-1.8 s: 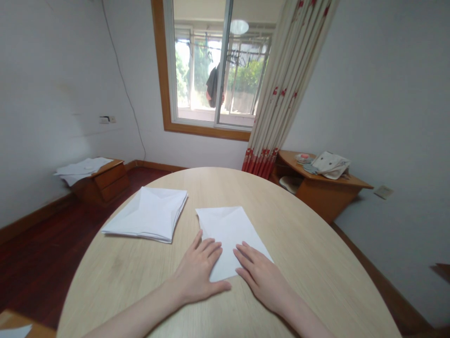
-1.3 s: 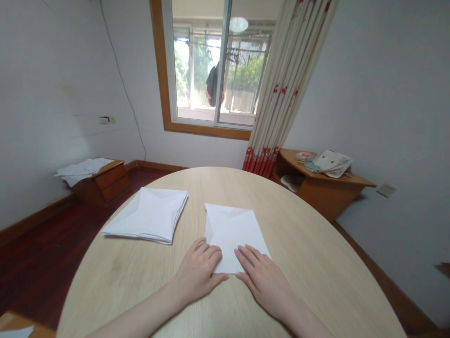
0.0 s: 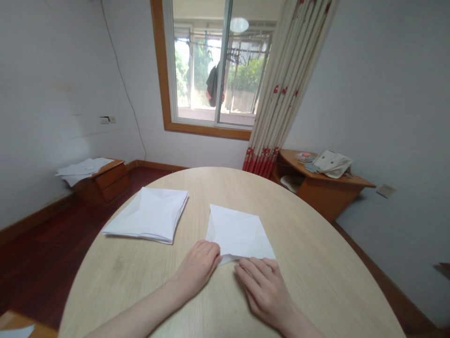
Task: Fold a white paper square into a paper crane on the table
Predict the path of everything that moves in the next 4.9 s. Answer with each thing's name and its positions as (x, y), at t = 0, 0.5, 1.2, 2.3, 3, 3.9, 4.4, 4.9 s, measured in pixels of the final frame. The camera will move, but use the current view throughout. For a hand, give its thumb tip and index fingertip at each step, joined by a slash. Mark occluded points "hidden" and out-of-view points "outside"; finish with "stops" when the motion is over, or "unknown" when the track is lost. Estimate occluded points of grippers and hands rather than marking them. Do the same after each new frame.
folded white paper square: (237, 235) (231, 233) (224, 237) (219, 240) (219, 239) (215, 236) stops
left hand: (220, 254)/(220, 259) (219, 257)/(221, 258) (223, 265)/(225, 253) (223, 265)/(226, 255) (225, 265)/(232, 253) (222, 266)/(228, 252) (220, 263)/(230, 251) (219, 263)/(228, 252)
right hand: (247, 276)/(231, 267) (240, 271)/(230, 256) (240, 272)/(229, 257) (241, 268)/(226, 259) (245, 266)/(232, 265) (243, 260)/(233, 251) (244, 264)/(233, 258) (241, 272)/(236, 268)

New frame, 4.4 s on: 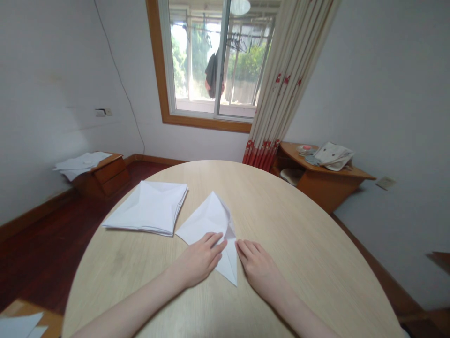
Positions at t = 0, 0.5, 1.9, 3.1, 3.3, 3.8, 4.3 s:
folded white paper square: (214, 229) (213, 229) (213, 229) (218, 229) (220, 230) (224, 229) (225, 230)
left hand: (221, 254)/(230, 243) (219, 254)/(228, 243) (220, 254)/(227, 244) (224, 267)/(229, 248) (221, 265)/(233, 247) (219, 265)/(235, 247) (226, 277)/(234, 248)
right hand: (243, 254)/(233, 249) (241, 262)/(236, 259) (243, 298)/(233, 287) (246, 263)/(227, 244) (246, 260)/(229, 241) (252, 250)/(238, 237) (250, 243)/(246, 248)

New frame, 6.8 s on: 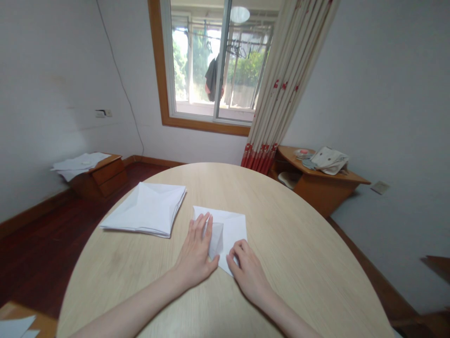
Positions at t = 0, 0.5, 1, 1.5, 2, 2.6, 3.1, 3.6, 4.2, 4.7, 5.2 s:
folded white paper square: (225, 236) (226, 236) (233, 242) (238, 245) stops
left hand: (214, 251)/(213, 218) (215, 252)/(214, 217) (216, 248)/(211, 212) stops
right hand: (231, 254)/(230, 261) (231, 254)/(230, 259) (226, 259)/(226, 266) (220, 257)/(222, 264) (220, 262)/(222, 268) (225, 280)/(232, 290) (233, 293)/(235, 303) (237, 307)/(241, 312) (234, 299)/(241, 308) (231, 261)/(236, 266) (230, 262)/(236, 266)

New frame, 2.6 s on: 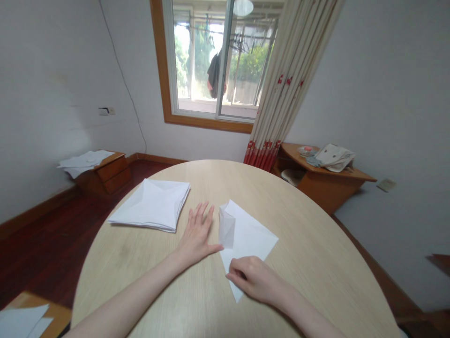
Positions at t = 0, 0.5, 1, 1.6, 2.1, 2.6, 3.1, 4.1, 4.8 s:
folded white paper square: (243, 241) (243, 243) (243, 243) (243, 242) (242, 240) (242, 240) (241, 240) (233, 237) (234, 235)
right hand: (230, 274)/(237, 284) (238, 286)/(240, 296) (242, 299)/(246, 304) (239, 292)/(246, 300) (236, 256)/(241, 261) (235, 257)/(241, 261) (239, 251)/(240, 260) (240, 254)/(235, 243) (238, 282)/(237, 240)

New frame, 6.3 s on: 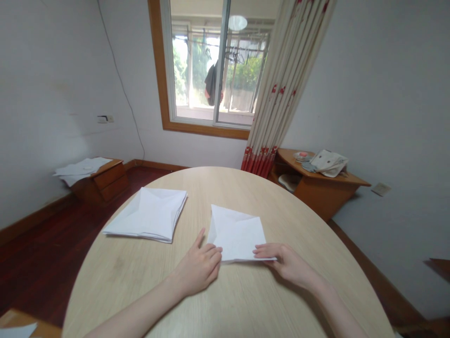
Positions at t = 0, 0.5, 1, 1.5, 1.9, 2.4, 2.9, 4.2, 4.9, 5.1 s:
folded white paper square: (238, 236) (238, 238) (234, 243) (228, 245) (221, 249) (220, 247) stops
left hand: (220, 263)/(222, 263) (222, 264)/(227, 261) (225, 273)/(232, 266) (227, 278)/(232, 264) (230, 284)/(232, 267) (230, 286)/(233, 264) (230, 286)/(232, 265) (224, 277)/(231, 265) stops
right hand: (264, 259)/(253, 259) (259, 251)/(257, 255) (254, 243)/(256, 227) (247, 251)/(249, 228) (240, 253)/(246, 229) (241, 254)/(244, 230) (241, 254)/(243, 230) (241, 266)/(243, 275) (243, 293)/(244, 299) (243, 299)/(245, 303)

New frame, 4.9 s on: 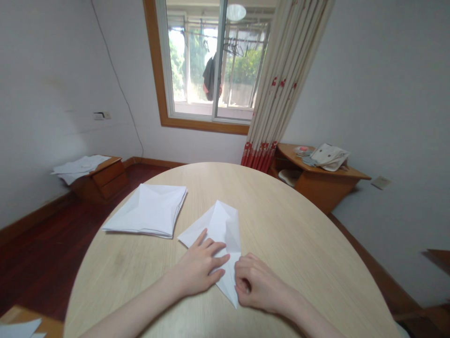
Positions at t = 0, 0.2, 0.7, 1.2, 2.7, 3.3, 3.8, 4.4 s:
folded white paper square: (218, 241) (218, 241) (218, 242) (219, 239) (222, 237) (225, 236) (224, 232) (229, 233)
left hand: (225, 271)/(232, 259) (225, 272)/(232, 259) (224, 273)/(232, 259) (224, 265)/(229, 256) (231, 297)/(230, 261) (230, 289)/(235, 261) (224, 262)/(227, 247) (216, 246)/(216, 231)
right hand: (244, 286)/(246, 292) (244, 292)/(246, 296) (246, 308)/(248, 309) (240, 289)/(247, 295) (244, 249)/(232, 234) (252, 243)/(240, 235) (250, 241)/(245, 241) (237, 251)/(239, 259)

